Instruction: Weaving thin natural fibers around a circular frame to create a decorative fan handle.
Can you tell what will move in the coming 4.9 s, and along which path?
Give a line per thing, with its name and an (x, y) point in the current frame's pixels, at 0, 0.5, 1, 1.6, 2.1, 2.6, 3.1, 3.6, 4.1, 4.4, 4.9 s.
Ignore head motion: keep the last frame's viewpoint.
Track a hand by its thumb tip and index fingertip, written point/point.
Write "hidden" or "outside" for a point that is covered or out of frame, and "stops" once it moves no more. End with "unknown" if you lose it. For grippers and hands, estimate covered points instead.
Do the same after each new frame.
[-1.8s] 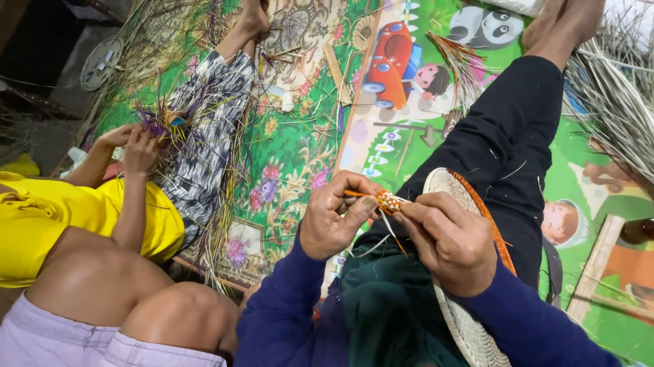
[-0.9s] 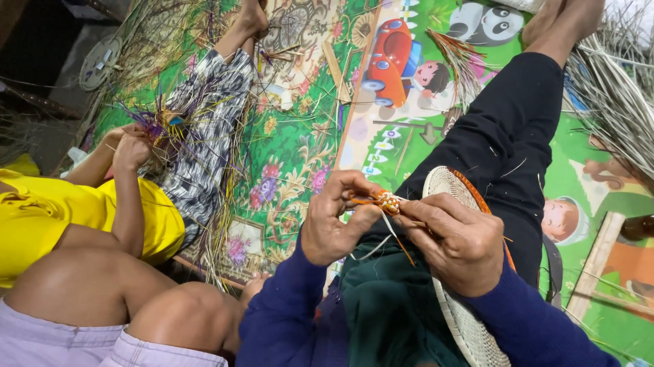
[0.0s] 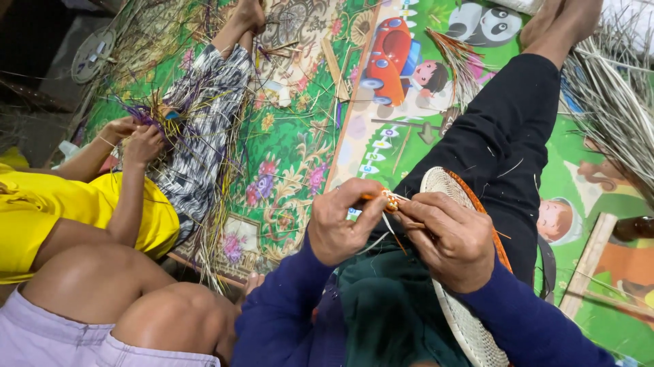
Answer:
woven fan with orange handle: (459, 280) (454, 285) (454, 284) (456, 266) (445, 276) (449, 266) (446, 281) (442, 278) (455, 298) (460, 298) (466, 299)
small wooden pick: hidden (424, 231) (434, 231) (440, 235) (445, 238) (443, 241) (441, 245) hidden hidden hidden hidden
left hand: (385, 194)/(383, 194) (392, 199)/(390, 189) (390, 210)/(393, 181) (389, 216)/(393, 192) (390, 211)/(390, 183) (384, 212)/(387, 187) (388, 214)/(391, 185) (387, 202)/(386, 186) (372, 201)/(380, 192) (376, 194)/(387, 186) (385, 203)/(391, 190)
right hand: (397, 210)/(397, 204) (397, 205)/(401, 210) (413, 211)/(418, 222) (462, 226)/(454, 202) (423, 223)/(423, 222) (450, 225)/(450, 219) (417, 228)/(426, 228) (443, 238)/(434, 208) (414, 234)/(400, 217) (416, 223)/(405, 210) (423, 226)/(410, 211)

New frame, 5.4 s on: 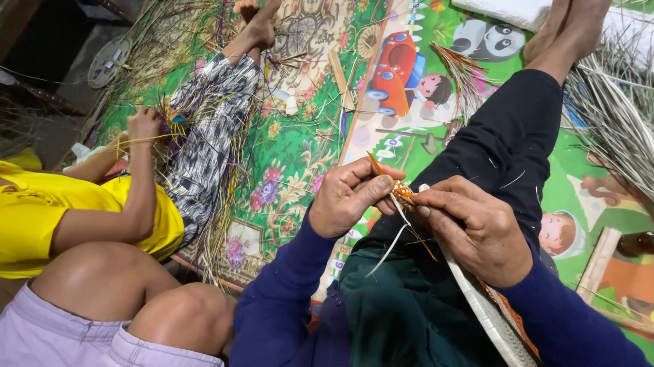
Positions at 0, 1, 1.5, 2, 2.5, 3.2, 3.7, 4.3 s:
woven fan with orange handle: (467, 280) (471, 281) (463, 278) (450, 273) (450, 270) (447, 269) (447, 274) (441, 274)
left hand: (388, 184)/(400, 178) (406, 182)/(416, 176) (391, 181)/(415, 175) (385, 188)/(399, 194) (403, 242)/(395, 224) (419, 286)/(421, 285) (404, 217)/(419, 200) (402, 223)/(409, 197)
right hand: (430, 215)/(417, 200) (430, 205)/(422, 201) (420, 213)/(425, 202) (408, 211)/(418, 211) (425, 219)/(434, 212) (438, 237)/(444, 228) (448, 240)/(448, 208) (447, 229)/(440, 220)

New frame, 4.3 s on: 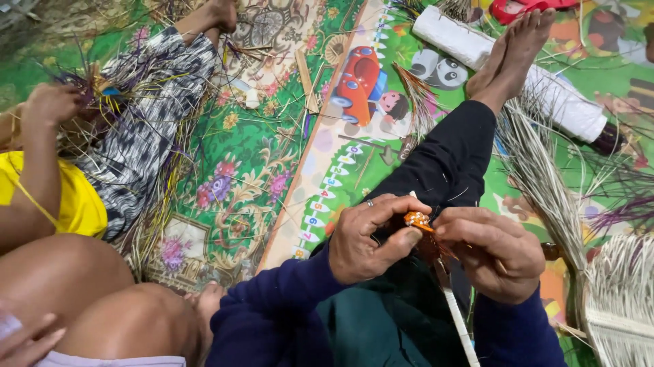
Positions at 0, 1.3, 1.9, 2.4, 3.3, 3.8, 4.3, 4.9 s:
woven fan with orange handle: (448, 288) (468, 292) (468, 295) (468, 298) (460, 289) (462, 295) (458, 296) (456, 291)
small wooden pick: hidden (472, 252) (461, 265) (450, 258) (449, 229) hidden hidden (449, 239)
left hand: (413, 237)/(422, 212) (401, 213)/(404, 207) (403, 218)/(410, 206) (397, 221)/(397, 204) (391, 215)/(393, 206) (389, 212)/(391, 203) (388, 208)/(389, 202) (395, 203)/(395, 198)
right hand: (446, 244)/(444, 235) (436, 240)/(433, 226) (433, 234)/(437, 230) (432, 225)/(436, 225) (433, 233)/(435, 198) (418, 236)/(419, 223) (423, 239)/(418, 220) (415, 218)/(408, 214)

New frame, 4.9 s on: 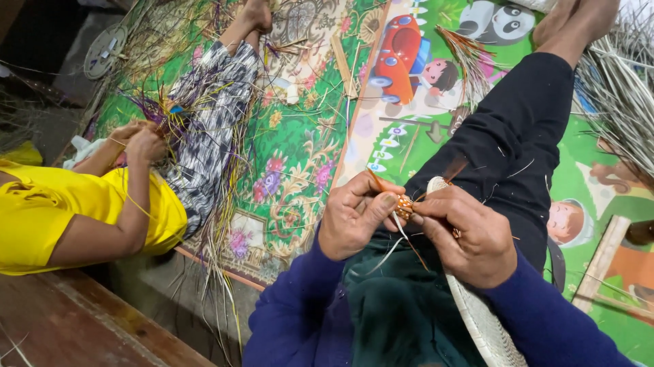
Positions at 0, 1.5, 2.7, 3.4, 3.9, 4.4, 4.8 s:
woven fan with orange handle: (465, 288) (458, 291) (458, 291) (455, 290) (457, 291) (452, 295) (452, 297)
small wooden pick: (456, 232) (451, 237) hidden hidden (438, 230) (429, 244) (424, 235)
left hand: (396, 196)/(400, 190) (385, 219)/(381, 212) (388, 205)/(379, 208) (389, 214)/(383, 208) (387, 213)/(384, 212) (380, 210)/(384, 208) (395, 213)/(393, 189)
right hand: (417, 211)/(408, 208) (412, 221)/(409, 220) (403, 219)/(407, 220) (399, 218)/(405, 217) (403, 217)/(405, 215) (397, 217)/(398, 215) (398, 211)/(406, 221)

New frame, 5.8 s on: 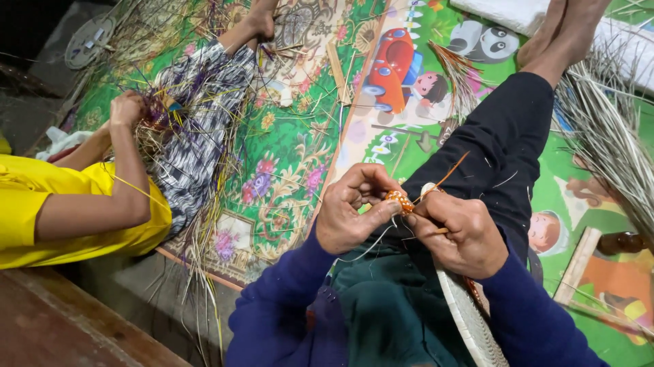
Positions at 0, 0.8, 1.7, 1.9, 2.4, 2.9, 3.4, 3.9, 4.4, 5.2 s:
left hand: (398, 204)/(391, 182) (396, 203)/(400, 194) (398, 203)/(400, 190) (399, 199)/(400, 190) (392, 199)/(405, 191) (406, 221)/(418, 210) (409, 218)/(417, 209) (393, 209)/(403, 202) (386, 207)/(395, 206) (393, 201)/(399, 202)
right hand: (411, 213)/(417, 229) (421, 221)/(423, 214) (426, 224)/(420, 212) (421, 216)/(419, 216) (418, 215)/(418, 215) (419, 235)/(415, 225) (421, 219)/(418, 219) (410, 213)/(417, 212) (406, 217)/(413, 217) (399, 216)/(406, 213)

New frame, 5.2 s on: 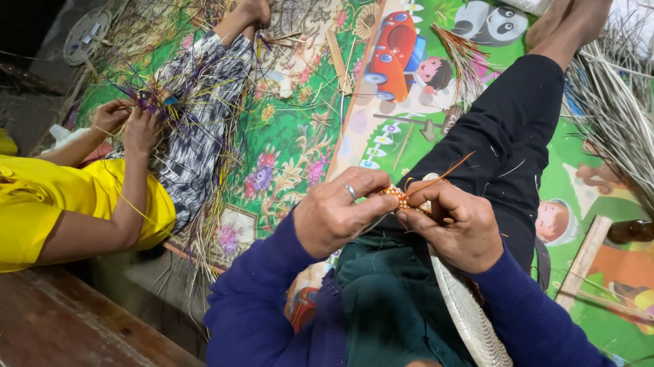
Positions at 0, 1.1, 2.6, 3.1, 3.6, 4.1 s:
woven fan with orange handle: (456, 280) (451, 285) (454, 287) (462, 287) (502, 275) (503, 278)
small wooden pick: hidden (427, 227) (434, 242) (444, 232) (440, 233) (451, 236)
left hand: (391, 197)/(397, 198) (398, 190)/(397, 169) (394, 196)/(401, 182) (399, 194)/(407, 178) (413, 209)/(409, 180) (411, 205)/(408, 187)
right hand: (399, 212)/(406, 209) (406, 197)/(413, 204) (411, 205)/(410, 217) (410, 214)/(420, 222) (432, 202)/(438, 223) (440, 204)/(454, 229)

